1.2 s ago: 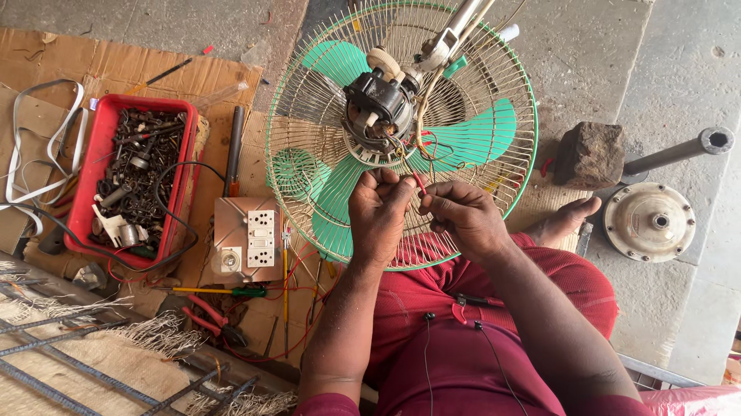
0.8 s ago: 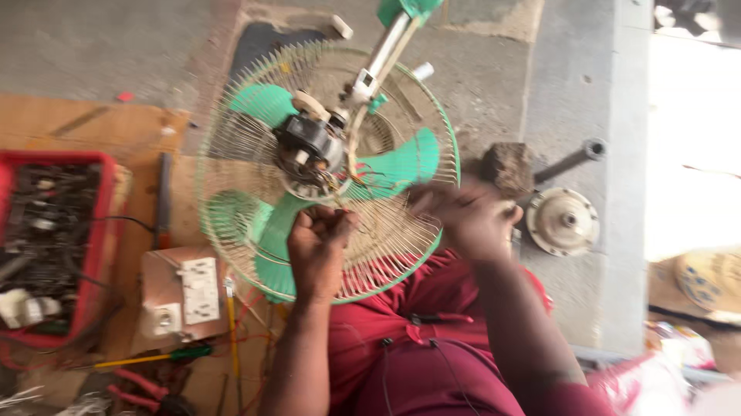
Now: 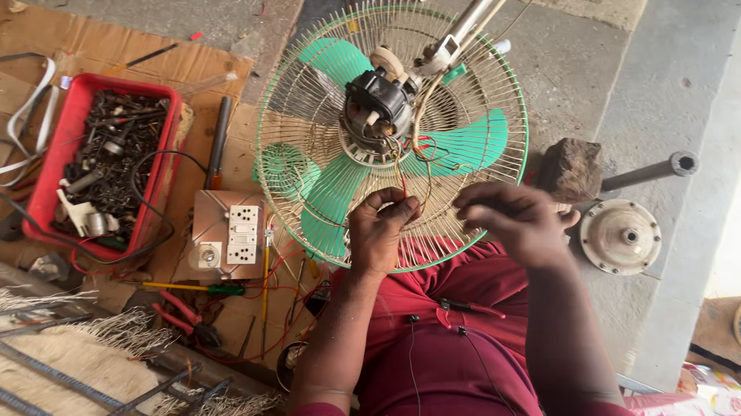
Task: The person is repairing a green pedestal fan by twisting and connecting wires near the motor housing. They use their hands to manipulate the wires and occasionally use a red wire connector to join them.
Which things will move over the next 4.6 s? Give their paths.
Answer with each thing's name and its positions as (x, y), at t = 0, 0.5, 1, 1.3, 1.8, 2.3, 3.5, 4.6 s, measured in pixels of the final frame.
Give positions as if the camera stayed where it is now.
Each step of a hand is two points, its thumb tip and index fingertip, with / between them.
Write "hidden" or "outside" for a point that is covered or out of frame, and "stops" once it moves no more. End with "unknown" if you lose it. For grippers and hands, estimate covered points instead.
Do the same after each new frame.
thin fan motor wires: (404, 185) (408, 182) (414, 178) (415, 179) (420, 178) (414, 174) (409, 173) (402, 171)
small red wire connector: (405, 191) (410, 186) (417, 184) (419, 186) (423, 184) (419, 182) (413, 183) (413, 188)
left hand: (413, 202)/(406, 196) (413, 202)/(410, 193) (418, 207)/(417, 194) (420, 208)/(419, 194) (420, 205)/(422, 190) (418, 188)/(422, 187) (411, 186)/(417, 187) (405, 190)/(393, 181)
right hand: (479, 215)/(470, 198) (442, 202)/(431, 192) (431, 191)/(420, 186) (432, 192)/(420, 187) (430, 198)/(423, 191) (427, 200)/(425, 192) (422, 204)/(420, 201) (422, 204)/(418, 193)

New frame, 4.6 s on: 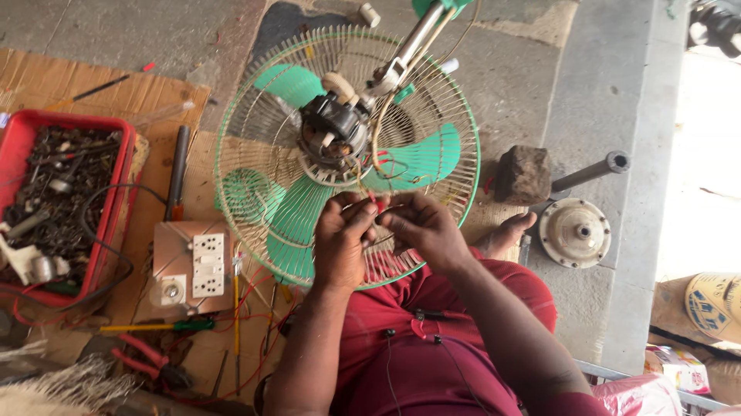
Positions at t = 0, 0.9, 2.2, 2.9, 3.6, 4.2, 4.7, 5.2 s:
thin fan motor wires: (366, 188) (370, 190) (365, 191) (373, 190) (375, 189) (368, 191) (382, 201) (375, 202)
left hand: (371, 207)/(358, 199) (374, 199)/(362, 196) (372, 209)/(358, 198) (376, 203)/(367, 190) (379, 206)/(382, 191) (364, 206)/(369, 195) (349, 207)/(355, 203) (381, 212)/(381, 205)
right hand: (389, 220)/(384, 209) (386, 223)/(383, 210) (392, 226)/(387, 216) (392, 230)/(390, 215) (393, 235)/(390, 215) stops

